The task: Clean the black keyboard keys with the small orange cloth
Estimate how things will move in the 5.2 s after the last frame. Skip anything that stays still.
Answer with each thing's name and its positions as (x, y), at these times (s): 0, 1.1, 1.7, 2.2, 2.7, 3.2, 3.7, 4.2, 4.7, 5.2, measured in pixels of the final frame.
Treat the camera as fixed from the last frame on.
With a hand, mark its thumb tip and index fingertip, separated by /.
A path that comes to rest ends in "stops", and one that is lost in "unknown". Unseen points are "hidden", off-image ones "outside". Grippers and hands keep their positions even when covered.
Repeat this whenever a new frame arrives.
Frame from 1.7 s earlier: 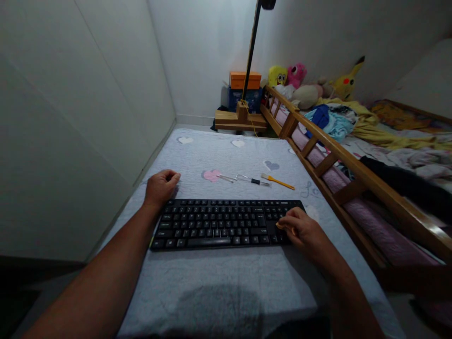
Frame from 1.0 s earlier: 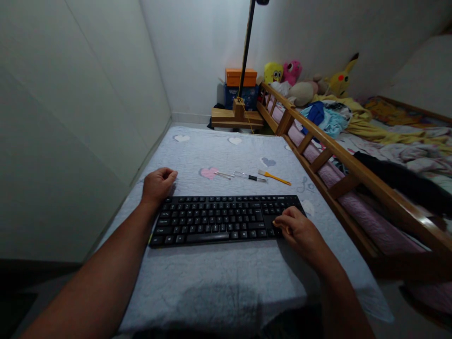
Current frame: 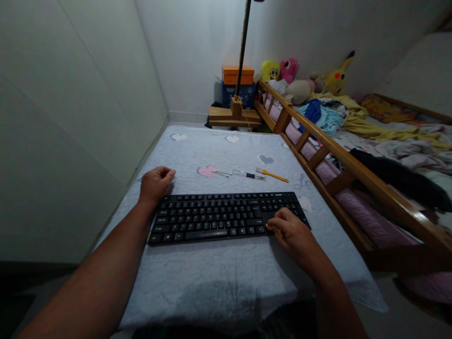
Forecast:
small orange cloth: (269, 227) (282, 226) (282, 198) (282, 208) (287, 223) (291, 218) (287, 202) (293, 221) (291, 228) (302, 227)
right hand: (278, 229)/(267, 229) (290, 229)/(281, 228) (285, 200)/(280, 199) (287, 209)/(279, 209) (293, 223)/(285, 225) (295, 219)/(288, 219) (293, 204)/(284, 204) (298, 222)/(291, 223) (297, 229)/(289, 230) (306, 229)/(299, 229)

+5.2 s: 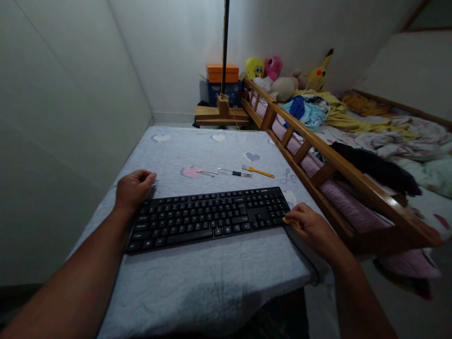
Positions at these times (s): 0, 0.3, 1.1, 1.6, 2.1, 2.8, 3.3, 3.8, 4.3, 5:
small orange cloth: (287, 220) (290, 219) (282, 205) (288, 222) (282, 192) (290, 209) (293, 215) (293, 218) (283, 194) (289, 211)
right hand: (290, 222)/(284, 223) (295, 220)/(287, 221) (286, 208)/(278, 208) (292, 223)/(285, 225) (285, 192)/(279, 192) (293, 211)/(286, 211) (298, 217)/(290, 218) (300, 221)/(290, 221) (286, 195)/(281, 194) (295, 214)/(287, 214)

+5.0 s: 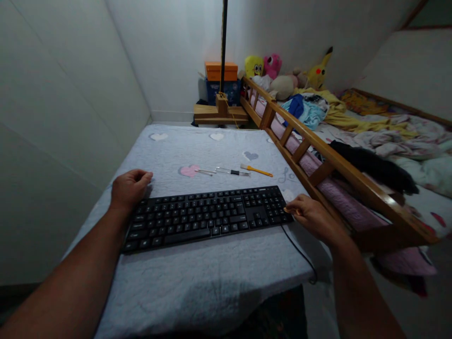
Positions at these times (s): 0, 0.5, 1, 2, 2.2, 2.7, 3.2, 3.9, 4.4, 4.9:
small orange cloth: (287, 210) (291, 216) (281, 194) (291, 202) (281, 192) (284, 202) (289, 215) (275, 191) (274, 192) (282, 208)
right hand: (293, 213)/(285, 213) (296, 217)/(288, 218) (286, 196)/(279, 196) (295, 204)/(287, 204) (283, 192)/(278, 193) (289, 204)/(281, 204) (296, 217)/(286, 218) (277, 193)/(272, 193) (279, 194)/(271, 193) (286, 210)/(279, 210)

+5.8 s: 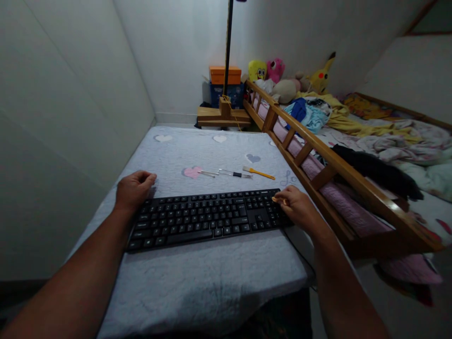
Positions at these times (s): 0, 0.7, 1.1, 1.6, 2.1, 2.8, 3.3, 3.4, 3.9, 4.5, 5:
small orange cloth: (275, 200) (275, 207) (280, 218) (281, 221) (272, 211) (270, 208) (274, 222) (275, 226) (269, 224) (267, 226) (260, 221)
right hand: (278, 200)/(273, 201) (280, 209)/(272, 209) (285, 221)/(277, 221) (286, 224)/(279, 225) (279, 213)/(270, 213) (275, 209)/(267, 209) (280, 224)/(272, 226) (281, 227)/(273, 230) (276, 227)/(267, 229) (274, 228)/(265, 230) (266, 223)/(258, 224)

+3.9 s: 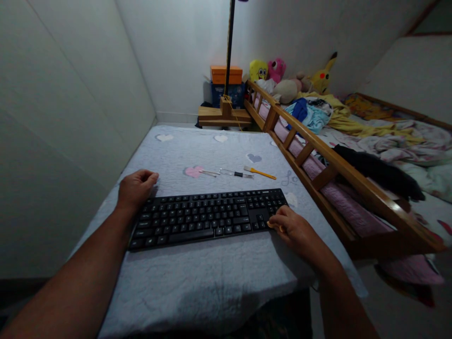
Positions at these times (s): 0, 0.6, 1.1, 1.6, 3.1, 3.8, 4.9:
small orange cloth: (270, 224) (269, 226) (262, 221) (264, 228) (259, 231) (262, 216) (262, 225)
right hand: (278, 227)/(268, 228) (276, 228)/(267, 230) (268, 222)/(259, 224) (272, 230)/(263, 233) (265, 232)/(257, 235) (268, 220)/(260, 220) (270, 226)/(261, 228)

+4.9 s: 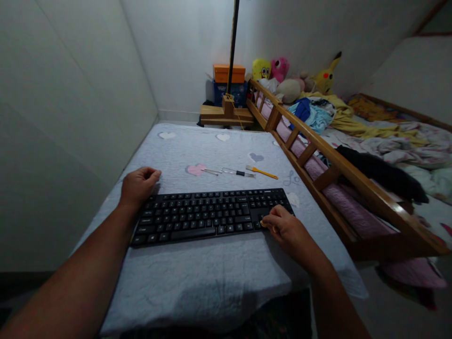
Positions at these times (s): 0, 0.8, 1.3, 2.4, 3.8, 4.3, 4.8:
small orange cloth: (263, 224) (272, 222) (253, 203) (266, 202) (255, 199) (266, 198) (259, 198)
right hand: (272, 225)/(262, 227) (279, 223)/(269, 225) (259, 203)/(252, 206) (272, 205)/(265, 206) (261, 200)/(253, 201) (272, 200)/(265, 200) (265, 201)/(256, 201)

